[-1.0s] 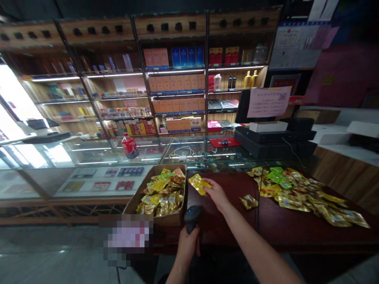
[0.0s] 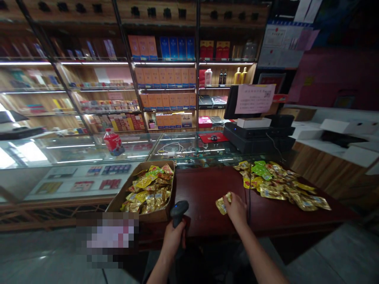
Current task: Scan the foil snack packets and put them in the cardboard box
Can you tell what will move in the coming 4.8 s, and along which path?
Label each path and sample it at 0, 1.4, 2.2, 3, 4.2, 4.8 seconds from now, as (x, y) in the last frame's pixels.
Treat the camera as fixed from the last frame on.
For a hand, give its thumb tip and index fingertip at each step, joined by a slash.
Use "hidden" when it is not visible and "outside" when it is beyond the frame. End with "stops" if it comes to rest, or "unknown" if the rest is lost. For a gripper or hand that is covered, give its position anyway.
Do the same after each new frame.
black handheld barcode scanner: (178, 211) (198, 219) (185, 207) stops
gold foil snack packet: (224, 204) (227, 196) (191, 182) hidden hidden hidden
yellow foil snack packet with red print: (250, 182) (250, 182) (250, 182) (242, 186) (216, 202) (209, 196)
left hand: (187, 219)/(185, 225) (207, 233)/(205, 235) (191, 218)/(188, 218) stops
right hand: (226, 196)/(228, 194) (227, 198)/(228, 194) (197, 180)/(198, 178) (229, 189)/(237, 184) (218, 203)/(215, 202) (215, 200)/(211, 197)

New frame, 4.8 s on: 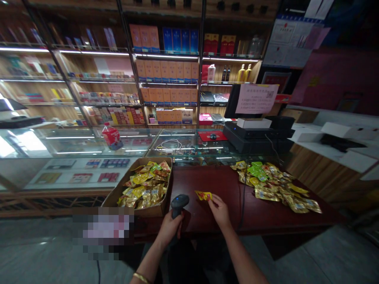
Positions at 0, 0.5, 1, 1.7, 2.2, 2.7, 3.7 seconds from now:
black handheld barcode scanner: (179, 204) (177, 206) (184, 231) (186, 232) (186, 232) (186, 232) (178, 209)
yellow foil snack packet with red print: (204, 196) (200, 200) (214, 195) (213, 195) (212, 196) (214, 194) (183, 173)
left hand: (185, 213)/(183, 217) (184, 214)/(181, 218) (192, 244)/(189, 247) (194, 248)/(190, 250) (194, 249)/(189, 249) (194, 249)/(190, 249) (182, 220)/(181, 221)
right hand: (210, 199)/(206, 196) (204, 203)/(208, 193) (209, 199)/(210, 196) (214, 195)/(211, 196) (213, 197)/(210, 196) (211, 197)/(212, 194) (182, 176)/(183, 173)

